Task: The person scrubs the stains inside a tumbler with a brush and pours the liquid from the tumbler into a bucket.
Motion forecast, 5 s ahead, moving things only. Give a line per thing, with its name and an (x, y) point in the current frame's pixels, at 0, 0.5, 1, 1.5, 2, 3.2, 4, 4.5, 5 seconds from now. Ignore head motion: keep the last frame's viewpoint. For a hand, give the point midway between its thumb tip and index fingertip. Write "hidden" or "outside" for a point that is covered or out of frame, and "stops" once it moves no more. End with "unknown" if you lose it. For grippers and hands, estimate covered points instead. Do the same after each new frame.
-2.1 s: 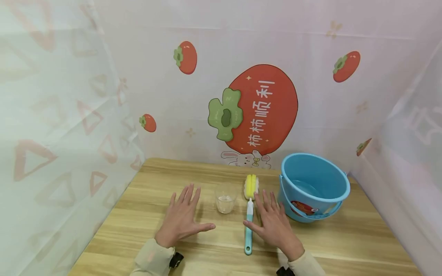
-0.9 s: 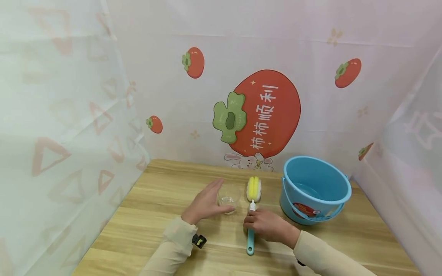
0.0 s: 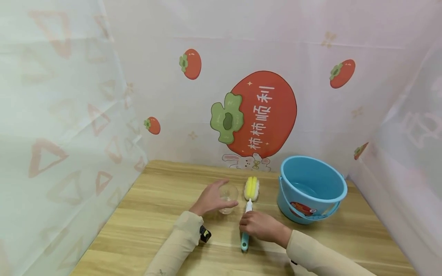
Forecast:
yellow sponge brush with light blue handle: (248, 212) (251, 195) (254, 172) (256, 162) (251, 147) (233, 175) (233, 172) (234, 167) (232, 174)
right hand: (243, 230) (244, 207) (246, 171) (255, 148) (247, 131) (227, 166) (225, 170) (225, 162) (224, 173)

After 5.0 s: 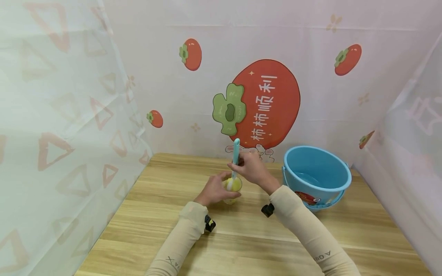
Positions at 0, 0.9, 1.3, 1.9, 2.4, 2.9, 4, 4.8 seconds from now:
right hand: (227, 165) (226, 167) (228, 155) (225, 164) (226, 152) (222, 164) (222, 164) (222, 160)

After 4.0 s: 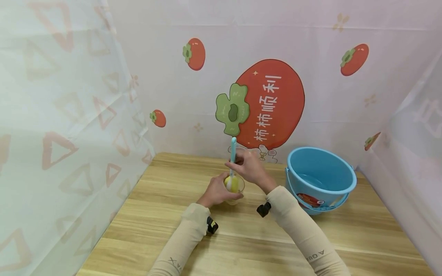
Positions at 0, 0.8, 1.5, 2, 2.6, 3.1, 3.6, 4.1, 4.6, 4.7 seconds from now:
right hand: (224, 165) (225, 160) (227, 154) (225, 167) (227, 160) (228, 158) (229, 160) stops

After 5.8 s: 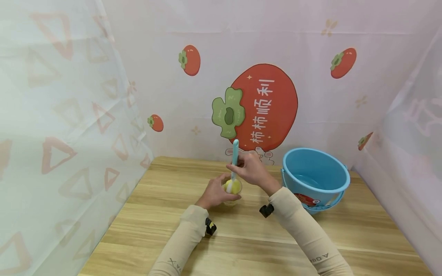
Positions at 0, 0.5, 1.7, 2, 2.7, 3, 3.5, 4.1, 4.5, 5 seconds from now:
right hand: (225, 167) (228, 158) (226, 162) (226, 169) (227, 166) (227, 164) (226, 162) (224, 157) (223, 165) (223, 157)

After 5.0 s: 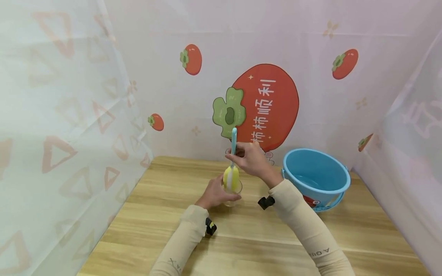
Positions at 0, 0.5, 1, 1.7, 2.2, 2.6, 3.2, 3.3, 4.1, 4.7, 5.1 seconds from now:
right hand: (224, 157) (222, 167) (224, 159) (224, 161) (223, 162) (222, 167) (222, 162) stops

